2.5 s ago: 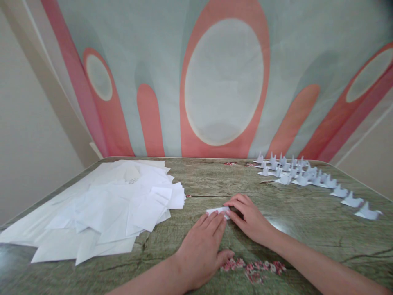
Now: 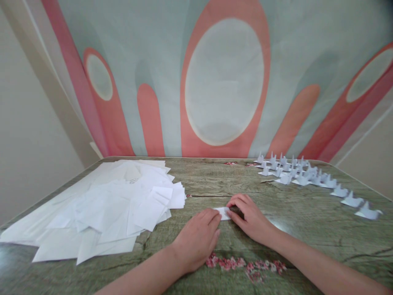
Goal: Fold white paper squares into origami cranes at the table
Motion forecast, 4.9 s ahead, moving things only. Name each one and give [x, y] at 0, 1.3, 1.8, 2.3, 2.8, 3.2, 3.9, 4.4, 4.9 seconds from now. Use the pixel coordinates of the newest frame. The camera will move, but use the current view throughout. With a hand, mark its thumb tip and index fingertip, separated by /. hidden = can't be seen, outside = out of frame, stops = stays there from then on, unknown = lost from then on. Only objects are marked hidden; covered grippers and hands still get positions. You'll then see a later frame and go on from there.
folded white origami paper: [221, 213] [222, 214] [221, 215] [219, 215] [219, 216] [225, 221] [228, 201] [226, 202] [228, 206]
left hand: [220, 232]/[225, 219] [221, 238]/[222, 220] [220, 238]/[221, 223] [217, 241]/[212, 225] [214, 240]/[211, 230] [208, 228]/[216, 216] [225, 207]/[229, 194] [225, 205]/[227, 195] [226, 209]/[230, 198]
right hand: [230, 212]/[228, 210] [237, 224]/[233, 224] [240, 224]/[232, 222] [240, 221]/[236, 228] [228, 219]/[222, 209] [225, 224]/[227, 219] [232, 201]/[231, 201] [238, 199]/[236, 192] [237, 204]/[235, 199]

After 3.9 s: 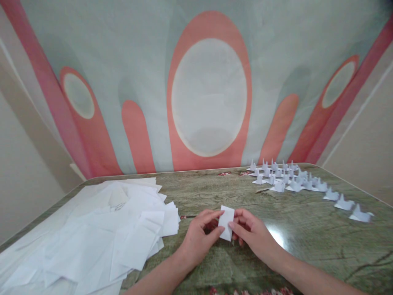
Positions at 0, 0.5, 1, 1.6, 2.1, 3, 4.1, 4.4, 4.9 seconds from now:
folded white origami paper: [226, 223] [224, 224] [226, 228] [226, 229] [227, 230] [226, 229] [228, 231] [227, 231] [229, 227]
left hand: [223, 230]/[226, 214] [223, 229]/[224, 215] [225, 233]/[228, 218] [226, 233]/[228, 218] [226, 234]/[228, 219] [227, 232]/[229, 219] [228, 234]/[229, 223] stops
right hand: [230, 223]/[229, 222] [236, 220]/[234, 211] [235, 226]/[233, 220] [235, 227]/[233, 219] [235, 228]/[233, 222] [235, 232]/[233, 225] [236, 228]/[232, 225] [237, 229]/[232, 227] [240, 227]/[235, 224]

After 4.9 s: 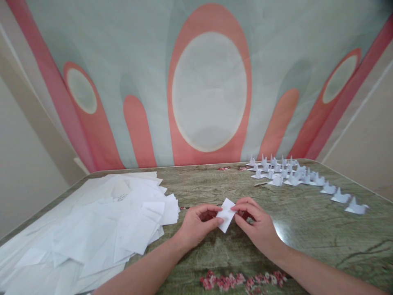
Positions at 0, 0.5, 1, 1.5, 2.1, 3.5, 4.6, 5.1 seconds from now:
folded white origami paper: [226, 216] [224, 217] [223, 219] [226, 225] [224, 224] [223, 223] [227, 222] [226, 218]
left hand: [225, 222]/[222, 213] [221, 216]/[223, 213] [224, 222]/[224, 213] [224, 222]/[224, 223] [222, 218]/[220, 221] [222, 216]/[216, 215] [224, 223]/[222, 216] [222, 219]/[222, 219]
right hand: [236, 215]/[231, 213] [234, 216]/[230, 214] [231, 219]/[228, 218] [230, 221]/[229, 224] [230, 222]/[227, 221] [232, 217]/[231, 226] [233, 217]/[231, 220] [234, 217]/[233, 219]

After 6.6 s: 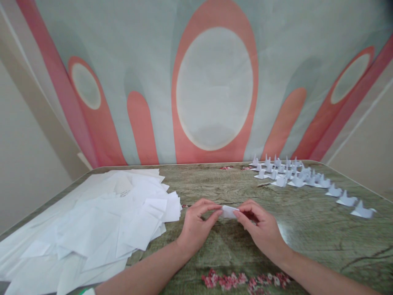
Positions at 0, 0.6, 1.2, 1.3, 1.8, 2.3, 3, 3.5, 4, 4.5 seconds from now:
folded white origami paper: [229, 212] [227, 215] [227, 216] [227, 217] [229, 222] [229, 222] [230, 224] [229, 220] [226, 221] [224, 220]
left hand: [220, 212]/[224, 210] [222, 215]/[222, 215] [223, 218]/[223, 220] [225, 219]/[223, 221] [228, 223]/[228, 222] [226, 224]/[229, 224] [227, 222]/[228, 226] [223, 218]/[223, 222] [222, 215]/[222, 220] [222, 212]/[223, 217]
right hand: [238, 213]/[238, 218] [235, 219]/[234, 222] [233, 221]/[230, 222] [234, 222]/[229, 222] [233, 221]/[227, 221] [232, 222]/[228, 222] [232, 220]/[229, 223] [229, 221]/[238, 232] [226, 228]/[235, 237] [232, 216]/[231, 224]

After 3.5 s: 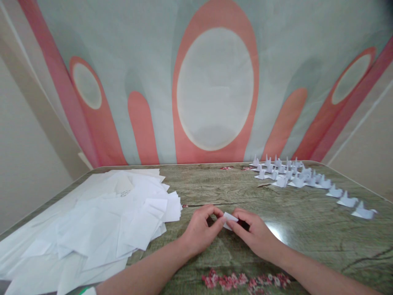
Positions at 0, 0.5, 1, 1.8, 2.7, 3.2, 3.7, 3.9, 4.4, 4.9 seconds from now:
left hand: [224, 218]/[224, 222] [223, 215]/[222, 220] [222, 213]/[223, 217] [227, 223]/[229, 213] [228, 231]/[233, 229] [232, 241]/[233, 229] [233, 247]/[232, 229] stops
right hand: [230, 222]/[238, 232] [226, 228]/[235, 237] [232, 216]/[232, 224] [231, 218]/[231, 226] [233, 216]/[232, 215] [242, 225]/[233, 221] [237, 213]/[230, 215] [233, 214]/[228, 212] [235, 219]/[228, 213] [239, 224]/[230, 214]

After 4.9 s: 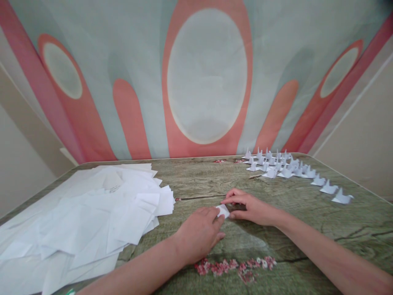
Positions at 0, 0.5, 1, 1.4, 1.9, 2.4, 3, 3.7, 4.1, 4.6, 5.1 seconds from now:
left hand: [224, 238]/[226, 220] [226, 237]/[227, 218] [226, 243]/[228, 219] [218, 235]/[226, 218] [218, 232]/[226, 219] [212, 223]/[225, 216] [213, 224]/[221, 220] [221, 237]/[222, 225] [222, 239]/[226, 221] [223, 239]/[225, 220] [225, 241]/[226, 220]
right hand: [231, 214]/[222, 205] [224, 207]/[221, 201] [230, 219]/[222, 205] [231, 223]/[221, 208] [232, 219]/[224, 212] [230, 217]/[224, 215] [228, 212]/[225, 214] [225, 210]/[229, 214] stops

